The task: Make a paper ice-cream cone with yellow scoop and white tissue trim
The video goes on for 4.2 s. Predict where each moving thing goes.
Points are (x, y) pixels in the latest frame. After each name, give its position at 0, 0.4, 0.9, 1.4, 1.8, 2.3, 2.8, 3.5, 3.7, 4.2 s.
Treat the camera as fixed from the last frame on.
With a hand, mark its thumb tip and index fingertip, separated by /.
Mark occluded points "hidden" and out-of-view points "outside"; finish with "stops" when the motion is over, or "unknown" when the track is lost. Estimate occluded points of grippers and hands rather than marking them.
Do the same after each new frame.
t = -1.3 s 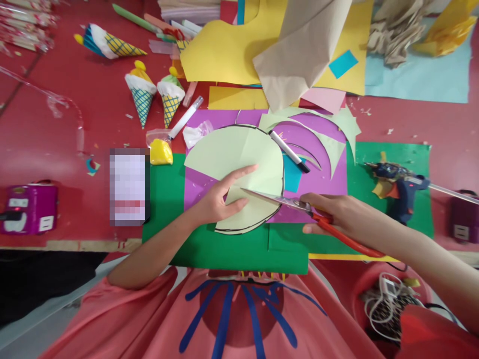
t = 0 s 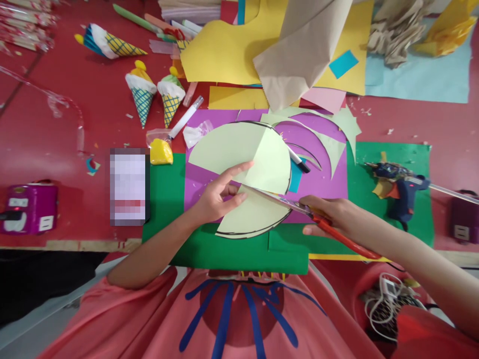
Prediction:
scissors with red and yellow handles: (310, 212) (311, 213) (309, 212) (334, 179) (327, 146) stops
pale green paper semicircle: (242, 151) (242, 150) (242, 151) (212, 134) (241, 157) (241, 154) (247, 147) (251, 113) (256, 98) (262, 108)
pale green paper quarter circle: (251, 215) (251, 215) (250, 215) (234, 188) (240, 205) (239, 199) (229, 174) (222, 157) (223, 156) (253, 175)
small yellow paper piece: hidden hidden (270, 193) (270, 193) (270, 193) (270, 193) (297, 153) (309, 143) stops
blue paper strip: (295, 177) (295, 177) (295, 177) (295, 177) (295, 177) (295, 177) (295, 177) (255, 160) (258, 157) (251, 152)
white marker with black cap: (295, 157) (295, 157) (295, 157) (295, 157) (295, 157) (295, 157) (283, 143) (292, 129) (300, 120) (302, 120)
pale green paper offcuts: (320, 132) (320, 132) (320, 132) (320, 132) (320, 132) (320, 132) (305, 124) (305, 116) stops
left hand: (246, 196)/(249, 164) (246, 196)/(249, 164) (246, 196)/(250, 164) (232, 171)/(222, 136) (241, 188)/(248, 162) (234, 180)/(246, 163) (214, 165)/(221, 141) (204, 153)/(188, 127) (206, 153)/(187, 123) (258, 206)/(273, 198)
right hand: (298, 228)/(296, 210) (299, 230)/(295, 210) (298, 228)/(295, 210) (321, 190)/(327, 176) (322, 157)/(329, 139) (283, 181)/(274, 177) (285, 171)/(277, 151) (258, 163)/(257, 141) (269, 148)/(264, 130) (302, 157)/(292, 169)

